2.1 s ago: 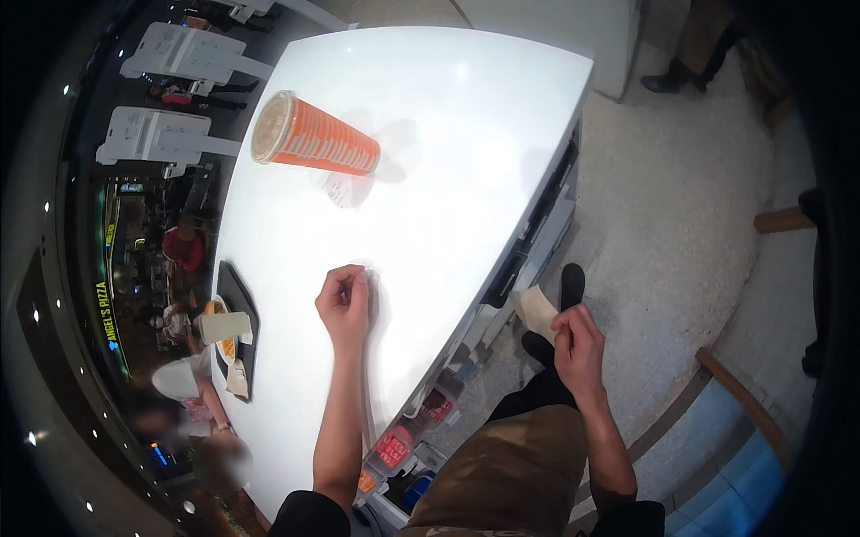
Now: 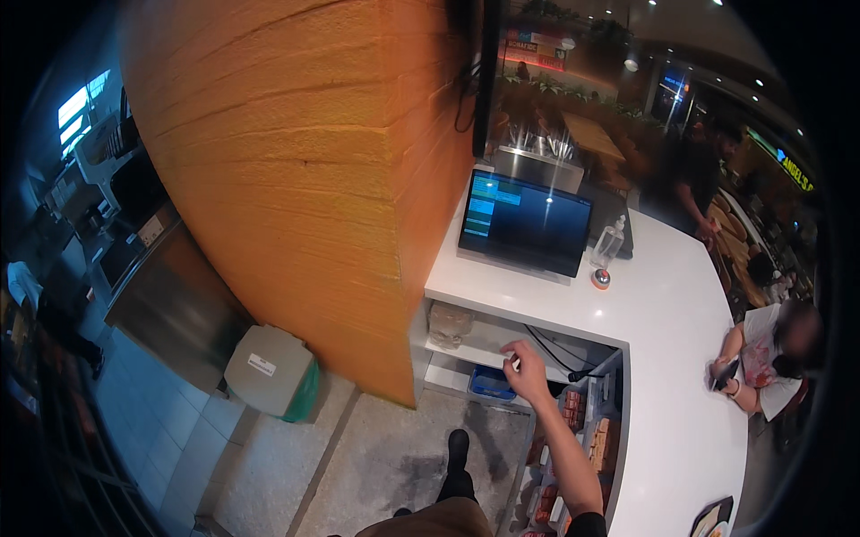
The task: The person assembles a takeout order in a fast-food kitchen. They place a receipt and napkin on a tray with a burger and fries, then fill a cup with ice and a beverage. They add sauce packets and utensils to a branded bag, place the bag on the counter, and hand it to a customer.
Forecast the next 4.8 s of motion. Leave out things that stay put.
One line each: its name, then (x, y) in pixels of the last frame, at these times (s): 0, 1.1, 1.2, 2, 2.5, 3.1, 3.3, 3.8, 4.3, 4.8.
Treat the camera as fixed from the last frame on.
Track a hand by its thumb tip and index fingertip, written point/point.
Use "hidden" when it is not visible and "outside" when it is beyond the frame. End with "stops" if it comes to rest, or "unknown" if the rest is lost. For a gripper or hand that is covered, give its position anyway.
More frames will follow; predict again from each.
left hand: outside (378, 508)/(370, 506) (367, 521)/(362, 518) outside (193, 536)/outside (58, 420)/(59, 420) (40, 408)/(41, 409) unknown
right hand: (507, 363)/(506, 353) (506, 266)/(510, 246) (511, 276)/(519, 250) (268, 443)/(270, 439) (98, 408)/(96, 405) (125, 392)/(130, 395) (119, 388)/(124, 393) (32, 369)/(36, 374) (30, 398)/(36, 409) unknown

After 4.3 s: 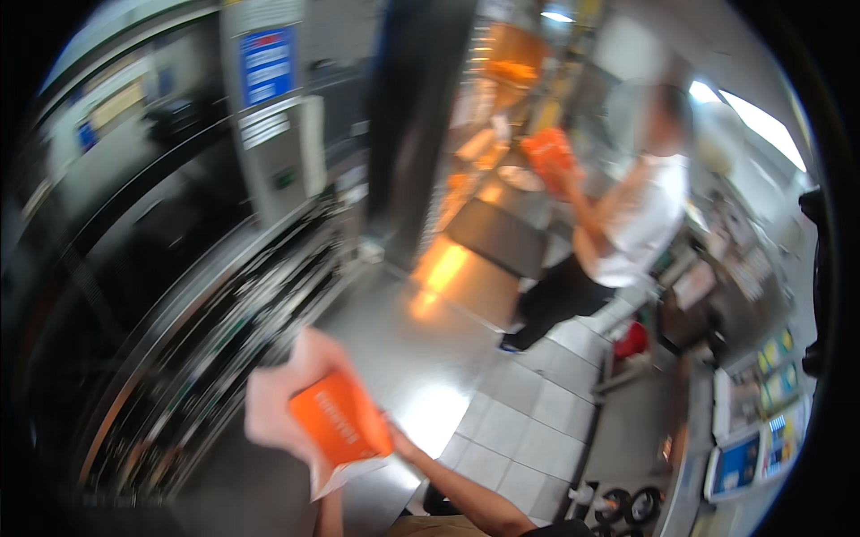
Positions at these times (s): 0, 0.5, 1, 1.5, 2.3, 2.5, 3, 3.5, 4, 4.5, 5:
orange Popeyes paper bag: (317, 413) (333, 418) (331, 421) (332, 428) (310, 436) (330, 432) (333, 423) (332, 435) (353, 499) hidden hidden
orange Popeyes food box: (339, 419) (342, 431) (340, 424) (343, 426) (319, 432) (329, 432) hidden hidden hidden hidden hidden
left hand: (306, 432)/(312, 424) (245, 452)/(234, 434) (289, 476)/(297, 472) (307, 478)/(305, 476) (280, 478)/(261, 458) (284, 467)/(263, 430) (306, 415)/(316, 390) (333, 402)/(342, 400) (269, 504)/(274, 492) unknown
right hand: (384, 412)/(365, 404) (343, 435)/(340, 422) (340, 462)/(323, 454) (359, 469)/(326, 457) (366, 454)/(350, 444) (441, 450)/(451, 428) (374, 451)/(372, 430) (361, 425)/(359, 409) (396, 435)/(391, 423) outside unknown

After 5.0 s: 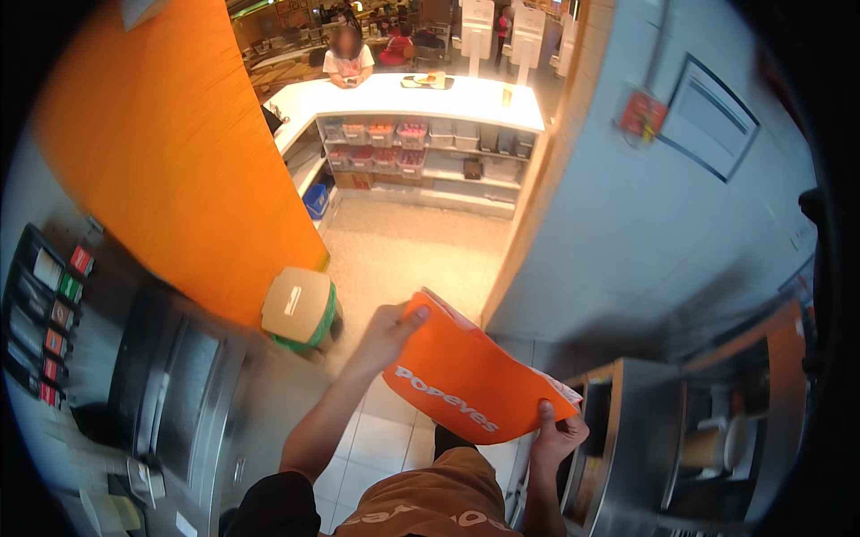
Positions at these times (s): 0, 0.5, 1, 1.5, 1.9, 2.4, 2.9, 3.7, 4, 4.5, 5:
orange Popeyes paper bag: (470, 376) (410, 139) (440, 99) (452, 90) (450, 78) (453, 82) stops
teal sauce cup: hidden hidden hidden hidden hidden hidden hidden hidden hidden (344, 127) (371, 184)
left hand: (429, 310)/(438, 320) (397, 94)/(405, 100) (436, 64)/(441, 68) (456, 66)/(458, 69) (450, 63)/(451, 63) (450, 95)/(452, 98) (450, 96)/(450, 98) (408, 193)/(405, 196) (390, 203)/(389, 206) (350, 170)/(352, 173) (368, 182)/(369, 184)
right hand: (548, 401)/(553, 391) (455, 155)/(452, 143) (454, 89)/(451, 81) (460, 80)/(460, 76) (461, 77)/(461, 74) (462, 76)/(463, 73) (463, 76)/(463, 74) (388, 136)/(385, 136) (346, 123)/(346, 123) (348, 129)/(347, 127) (395, 169)/(393, 167)

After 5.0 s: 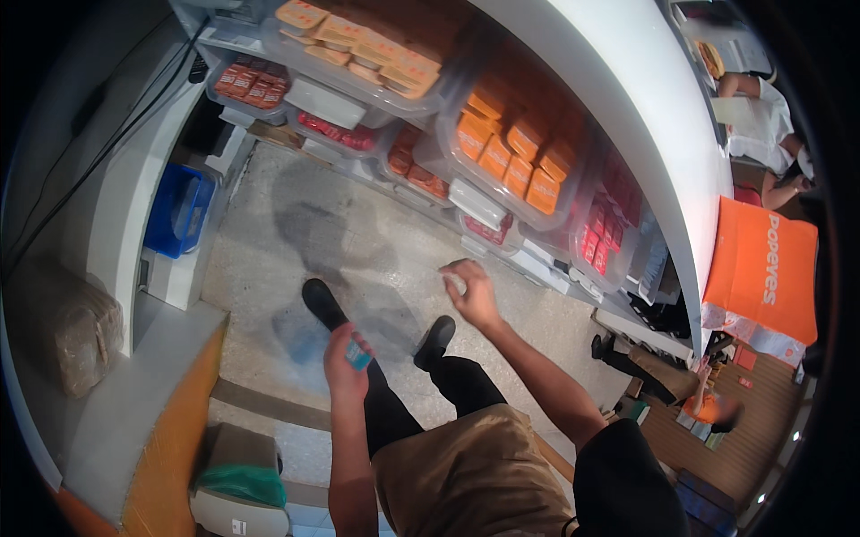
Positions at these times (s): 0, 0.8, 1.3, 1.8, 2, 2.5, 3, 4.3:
teal sauce cup: (357, 356) (536, 391) (654, 387) (643, 384) (574, 371) (450, 298) (369, 413) (646, 447)
left hand: (345, 331)/(348, 325) (533, 365)/(534, 363) (651, 367)/(648, 367) (642, 359)/(639, 351) (566, 346)/(561, 331) (457, 274)/(455, 270) (374, 378)/(376, 387) (627, 404)/(626, 351)
right hand: (446, 283)/(443, 271) (575, 372)/(573, 365) (718, 294)/(720, 299) (680, 336)/(678, 336) (619, 386)/(617, 386) (513, 378)/(515, 368) (378, 388)/(369, 372) (513, 174)/(512, 154)

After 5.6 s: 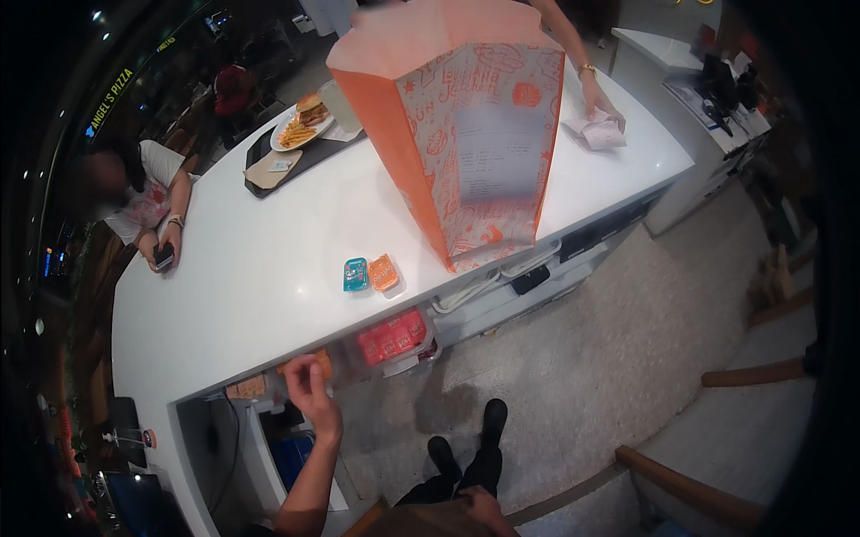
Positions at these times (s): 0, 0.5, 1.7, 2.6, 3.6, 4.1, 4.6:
crumpled white receipt: (597, 130) (597, 130) (411, 483) (409, 533) hidden hidden hidden
left hand: (315, 364)/(313, 359) (455, 432)/(453, 422) (437, 456)/(450, 449) (432, 527)/(431, 531) (386, 497)/(385, 507) (404, 447)/(424, 436) (430, 396)/(470, 393)
right hand: (463, 500)/(465, 488) (585, 154)/(608, 122) (429, 491)/(422, 468) (357, 402)/(353, 396) (329, 305)/(340, 294) (396, 477)/(388, 450) (459, 424)/(452, 413)

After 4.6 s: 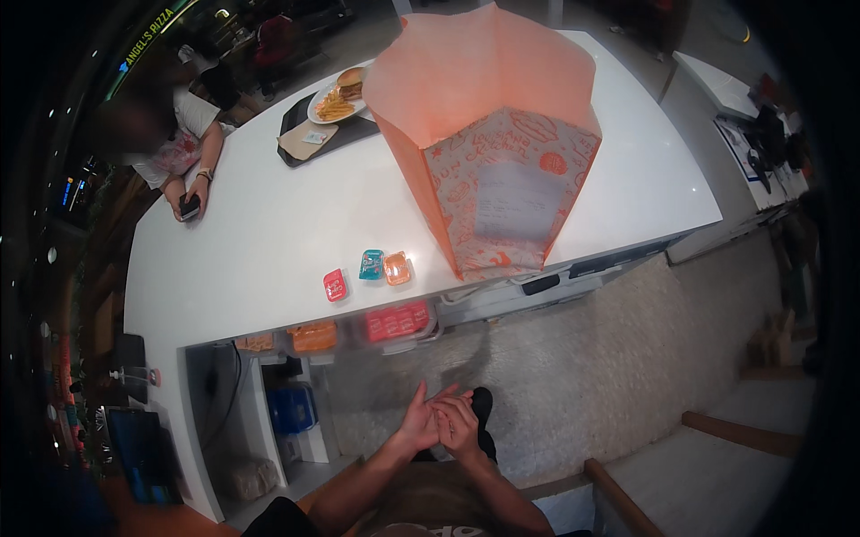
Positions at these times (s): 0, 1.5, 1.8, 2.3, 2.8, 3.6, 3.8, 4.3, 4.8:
teal sauce cup: (371, 264) (371, 264) (371, 264) (371, 264) (371, 264) (371, 264) (371, 264) (388, 282) (406, 300)
pinkish-red Cajun sauce cup: (335, 285) (335, 285) (335, 285) (335, 285) (340, 280) (376, 264) (357, 237) (417, 302) (395, 273)
red sauce cup with white packets: hidden hidden (446, 393) (422, 334) (401, 276) hidden hidden hidden hidden
left hand: (421, 379)/(458, 383) (360, 426)/(365, 423) (388, 310)/(383, 298) (366, 332)/(360, 322) (342, 290)/(341, 268) (384, 281)/(391, 255) (365, 258)/(373, 233) (417, 308)/(431, 294) (409, 278)/(402, 256)
right hand: (441, 411)/(437, 401) (432, 318)/(431, 315) (445, 395)/(448, 388) (419, 346)/(431, 321) (402, 290)/(403, 257) (484, 155)/(477, 130) (488, 174)/(472, 142) (504, 343)/(504, 341) (402, 310)/(412, 305)

